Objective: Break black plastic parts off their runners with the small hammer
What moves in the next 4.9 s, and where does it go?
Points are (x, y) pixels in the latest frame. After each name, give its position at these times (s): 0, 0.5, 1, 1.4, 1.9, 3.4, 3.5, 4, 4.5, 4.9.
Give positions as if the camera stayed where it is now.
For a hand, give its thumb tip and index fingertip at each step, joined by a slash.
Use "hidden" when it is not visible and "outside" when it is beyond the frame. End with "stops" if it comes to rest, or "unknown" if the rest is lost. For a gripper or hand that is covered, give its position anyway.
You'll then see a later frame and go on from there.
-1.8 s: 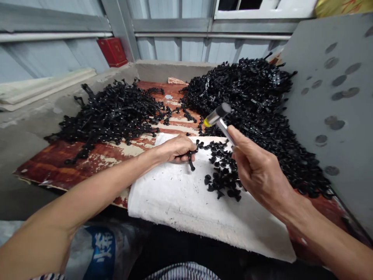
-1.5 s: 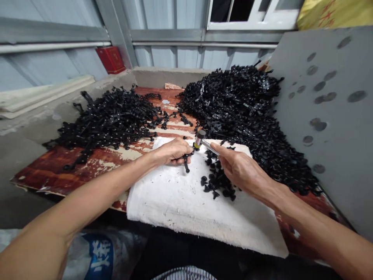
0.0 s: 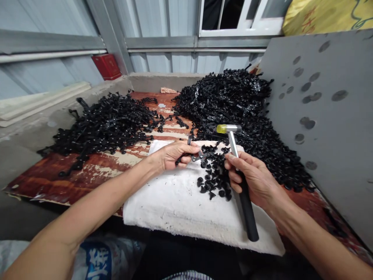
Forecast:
small hammer with yellow tip: (238, 165) (257, 185) (261, 187) (262, 186) (261, 185) (218, 156) (234, 151) (225, 158) (256, 181) (254, 181)
left hand: (203, 151)/(197, 149) (194, 148)/(189, 145) (192, 150)/(189, 150) (193, 153)/(189, 151) (190, 152)/(189, 152) (190, 152)/(187, 149) (190, 152)/(186, 149) (190, 151)/(188, 150) (198, 149)/(191, 153) (203, 150)/(194, 154)
right hand: (224, 154)/(231, 162) (249, 177)/(246, 176) (254, 178)/(250, 176) (255, 179)/(251, 178) (255, 179)/(251, 178) (229, 168)/(214, 145) (230, 166)/(218, 141) (227, 166)/(216, 147) (252, 174)/(250, 160) (252, 173)/(249, 159)

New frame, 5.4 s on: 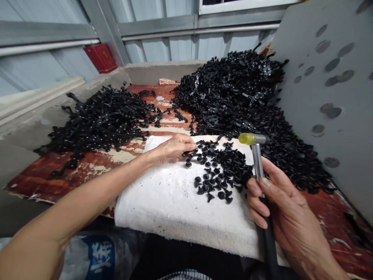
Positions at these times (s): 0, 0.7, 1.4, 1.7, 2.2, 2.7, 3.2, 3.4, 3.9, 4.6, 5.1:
small hammer with yellow tip: (261, 183) (253, 188) (226, 149) (229, 145) (226, 147) (231, 155) (224, 174) (233, 179) (243, 178) (237, 178) (251, 193)
branched black plastic runner: (189, 153) (188, 154) (187, 154) (187, 153) (187, 153) (192, 150) (186, 167) (186, 166) (179, 174) (181, 177) (183, 176)
left hand: (198, 148)/(191, 151) (196, 149)/(189, 151) (194, 148)/(189, 151) (194, 148)/(189, 151) (196, 148)/(185, 150) (190, 144)/(182, 156) (195, 156)/(192, 172) (194, 163)/(190, 171) (190, 171)/(186, 177) (194, 175)/(187, 181) (198, 177)/(190, 181)
right hand: (258, 176)/(255, 157) (248, 177)/(242, 158) (233, 156)/(217, 136) (231, 155)/(216, 133) (226, 150)/(214, 137) (212, 152)/(219, 156) (206, 167)/(215, 173) (221, 175)/(223, 180) (244, 182)/(227, 164) (238, 181)/(222, 166) (249, 194)/(240, 176)

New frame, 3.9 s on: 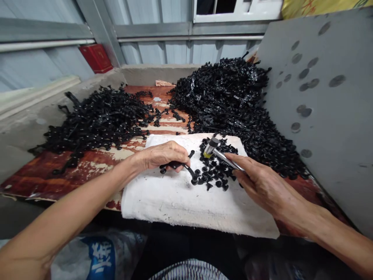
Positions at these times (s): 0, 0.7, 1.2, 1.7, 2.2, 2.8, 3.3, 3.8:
small hammer with yellow tip: (237, 167) (232, 168) (244, 179) (245, 177) (243, 178) (242, 161) (232, 163) (270, 165)
branched black plastic runner: (182, 166) (184, 168) (186, 168) (186, 167) (186, 167) (184, 166) (186, 166) (124, 80)
left hand: (192, 162)/(188, 168) (196, 166)/(189, 172) (199, 168)/(191, 172) (200, 168)/(191, 172) (199, 168)/(190, 170) (198, 168)/(186, 168) (197, 168)/(186, 169) (137, 90)/(135, 92)
right hand: (238, 170)/(223, 156) (233, 170)/(219, 158) (243, 179)/(234, 166) (242, 180)/(234, 166) (243, 181)/(234, 165) (243, 172)/(226, 146) (238, 177)/(220, 155) (265, 160)/(261, 150)

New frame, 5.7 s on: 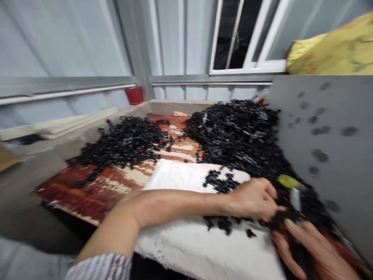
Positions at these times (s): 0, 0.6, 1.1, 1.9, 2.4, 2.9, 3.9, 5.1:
small hammer with yellow tip: (297, 226) (314, 244) (320, 251) (319, 250) (315, 253) (315, 249) (287, 240) (287, 239)
branched black plastic runner: (280, 218) (290, 209) (293, 215) (275, 208) (276, 213) (248, 201) (183, 207) (182, 206)
left hand: (278, 218)/(273, 201) (271, 205)/(276, 200) (315, 211)/(285, 220) (273, 213)/(279, 206) (276, 210)/(283, 209) (255, 191)/(250, 197) (198, 202)/(188, 207) (196, 199)/(187, 205)
right hand: (279, 220)/(283, 229) (302, 223)/(291, 219) (296, 227)/(296, 219) (294, 228)/(287, 217) (291, 231)/(287, 224) (300, 230)/(285, 220) (269, 226)/(267, 220) (269, 227)/(267, 221)

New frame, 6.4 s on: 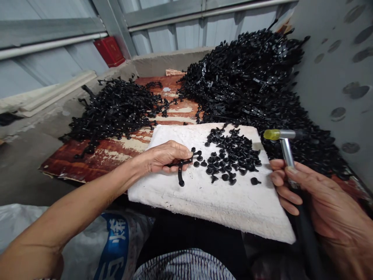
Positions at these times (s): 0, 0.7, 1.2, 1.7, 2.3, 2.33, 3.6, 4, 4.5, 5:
small hammer with yellow tip: (293, 179) (291, 180) (232, 172) (240, 165) (234, 163) (232, 166) (250, 192) (250, 191) (250, 190) (247, 189)
branched black plastic runner: (184, 163) (185, 162) (184, 164) (184, 165) (181, 171) (181, 174) (182, 162) stops
left hand: (198, 159)/(188, 162) (197, 158)/(188, 163) (193, 158)/(187, 165) (193, 159)/(187, 165) (195, 164)/(186, 173) (196, 167)/(187, 176) (189, 159)/(184, 161) (190, 159)/(185, 160) stops
right hand: (277, 169)/(271, 165) (276, 168)/(268, 164) (242, 188)/(224, 156) (245, 182)/(226, 148) (220, 164)/(217, 159) (215, 164)/(215, 163) (234, 181)/(236, 185) (235, 180)/(236, 183) (236, 181)/(237, 184) (234, 182)/(230, 181)

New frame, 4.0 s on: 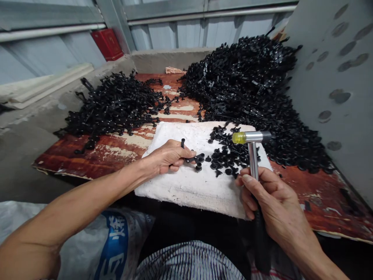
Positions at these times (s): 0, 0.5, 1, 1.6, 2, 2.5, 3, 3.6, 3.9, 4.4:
small hammer with yellow tip: (255, 181) (255, 180) (252, 180) (230, 169) (241, 166) (242, 167) (233, 172) (251, 187) stops
branched black plastic runner: (188, 157) (188, 156) (189, 156) (189, 155) (189, 156) (189, 158) (185, 155) (192, 175) stops
left hand: (195, 155)/(191, 156) (194, 154)/(191, 155) (195, 154)/(190, 153) (196, 154)/(191, 152) (196, 154)/(190, 154) (197, 156)/(191, 157) (191, 151)/(186, 151) (201, 168)/(191, 175) (205, 168)/(194, 174) (203, 168)/(194, 174)
right hand: (242, 172)/(241, 176) (243, 173)/(241, 176) (241, 174)/(235, 174) (243, 182)/(224, 156) (243, 183)/(227, 153) (245, 184)/(227, 154) (247, 183)/(227, 162) (251, 187)/(241, 165) stops

